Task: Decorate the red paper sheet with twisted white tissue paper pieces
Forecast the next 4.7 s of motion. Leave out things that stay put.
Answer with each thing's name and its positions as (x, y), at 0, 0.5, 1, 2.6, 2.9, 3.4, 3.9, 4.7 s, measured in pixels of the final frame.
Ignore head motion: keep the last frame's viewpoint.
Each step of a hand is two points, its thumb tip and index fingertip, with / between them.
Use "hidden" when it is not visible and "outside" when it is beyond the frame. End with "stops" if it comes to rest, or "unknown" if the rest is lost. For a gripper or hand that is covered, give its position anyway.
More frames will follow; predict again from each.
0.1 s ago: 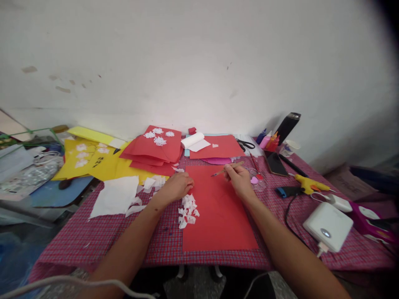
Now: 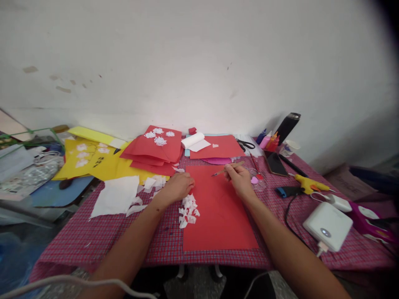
yellow hot glue gun: (309, 184) (309, 184) (309, 184) (308, 173) (318, 159) (247, 168) (235, 165) (241, 170)
wooden pencil: (226, 170) (230, 170) (235, 169) (238, 199) stops
left hand: (193, 185)/(190, 188) (180, 175)/(179, 178) (181, 172)/(186, 165) (187, 174)/(193, 166) (189, 176)/(194, 168) (190, 179)/(196, 172) (192, 181)/(198, 176) (181, 172)/(185, 172)
right hand: (227, 166)/(225, 172) (233, 164)/(230, 170) (233, 166)/(227, 163) (298, 175)/(303, 178) (310, 166)/(312, 163) (239, 173)/(244, 181) (230, 170)/(229, 170) (240, 172)/(235, 176)

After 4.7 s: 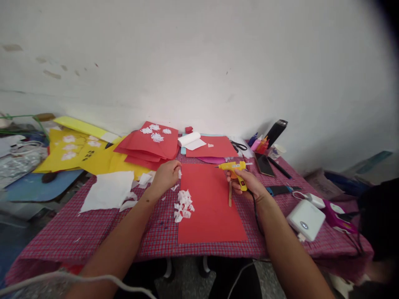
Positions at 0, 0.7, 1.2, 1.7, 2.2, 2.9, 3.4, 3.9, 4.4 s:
yellow hot glue gun: (235, 169) (233, 169) (234, 167) (236, 167) (239, 160) (243, 171) (231, 170) stops
left hand: (178, 168)/(182, 169) (170, 162)/(174, 150) (177, 163)/(179, 160) (174, 159)/(172, 155) (173, 157)/(175, 155) (179, 163)/(178, 156) (182, 165)/(182, 159) (185, 168)/(186, 165) (186, 169)/(187, 167)
right hand: (234, 170)/(229, 174) (233, 172)/(228, 174) (235, 170)/(229, 173) (237, 168)/(230, 173) (239, 164)/(233, 165) (240, 176)/(237, 176) (231, 172)/(226, 175) (232, 174)/(226, 179) (231, 175)/(226, 181)

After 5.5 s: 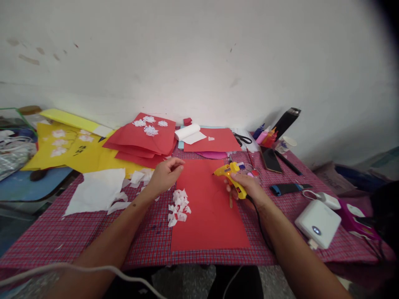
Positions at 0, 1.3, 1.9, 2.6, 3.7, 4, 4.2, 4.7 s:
yellow hot glue gun: (230, 172) (230, 173) (229, 173) (229, 173) (230, 174) (234, 171) (238, 169) (244, 166)
left hand: (182, 167)/(185, 165) (183, 168)/(185, 166) (183, 168)/(185, 166) (183, 168)/(185, 166) (186, 178)/(188, 180) (185, 177)/(189, 177) (180, 176)/(183, 177) unknown
right hand: (230, 173)/(225, 182) (230, 175)/(225, 184) (229, 176)/(225, 184) (229, 176)/(225, 184) (230, 177)/(228, 183) (237, 174)/(227, 180) (243, 172)/(229, 177) (251, 170)/(233, 174)

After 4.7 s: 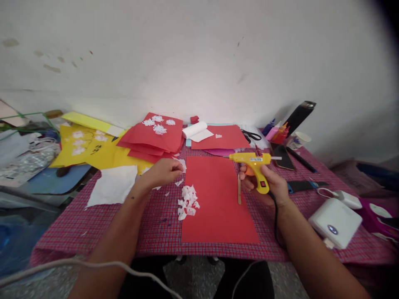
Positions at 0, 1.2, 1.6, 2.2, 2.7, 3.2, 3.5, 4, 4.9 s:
twisted white tissue piece: hidden hidden (185, 170) (189, 173) (195, 176) (198, 175) (195, 175) (205, 172) (216, 167)
right hand: (261, 165)/(242, 169) (256, 168)/(242, 170) (256, 168)/(242, 171) (255, 168)/(243, 172) (255, 169)/(241, 172) (254, 169)/(241, 172) (254, 169)/(241, 172) (256, 165)/(243, 169) (249, 163)/(241, 167)

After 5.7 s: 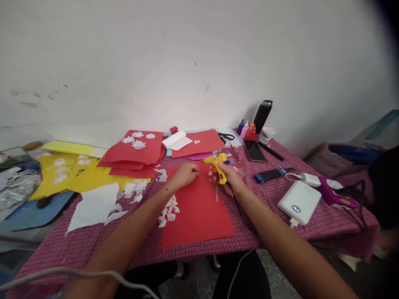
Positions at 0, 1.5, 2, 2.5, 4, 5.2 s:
yellow hot glue gun: (218, 161) (217, 162) (217, 162) (217, 162) (206, 175) (216, 164)
left hand: (195, 173)/(199, 176) (197, 175)/(202, 175) (193, 172)/(199, 174) (193, 175)/(200, 176) (163, 195)/(168, 193) (172, 209)/(174, 206)
right hand: (217, 163)/(211, 168) (217, 163)/(212, 168) (217, 163)/(212, 168) (217, 163)/(213, 168) (211, 176)/(203, 182) (218, 165)/(209, 168)

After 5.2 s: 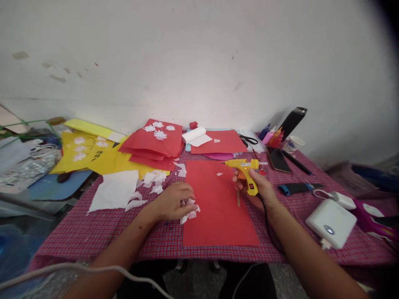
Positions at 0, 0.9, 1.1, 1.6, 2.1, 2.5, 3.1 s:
twisted white tissue piece: hidden (186, 196) (186, 194) (185, 189) (178, 179) (179, 179) (179, 175)
left hand: (196, 207)/(196, 203) (185, 194)/(186, 196) (183, 190)/(184, 193) (184, 183)/(183, 186) (180, 179)/(178, 176) stops
right hand: (249, 169)/(237, 170) (251, 168)/(238, 171) (250, 168)/(239, 171) (248, 171)/(237, 173) (244, 173)/(234, 176) stops

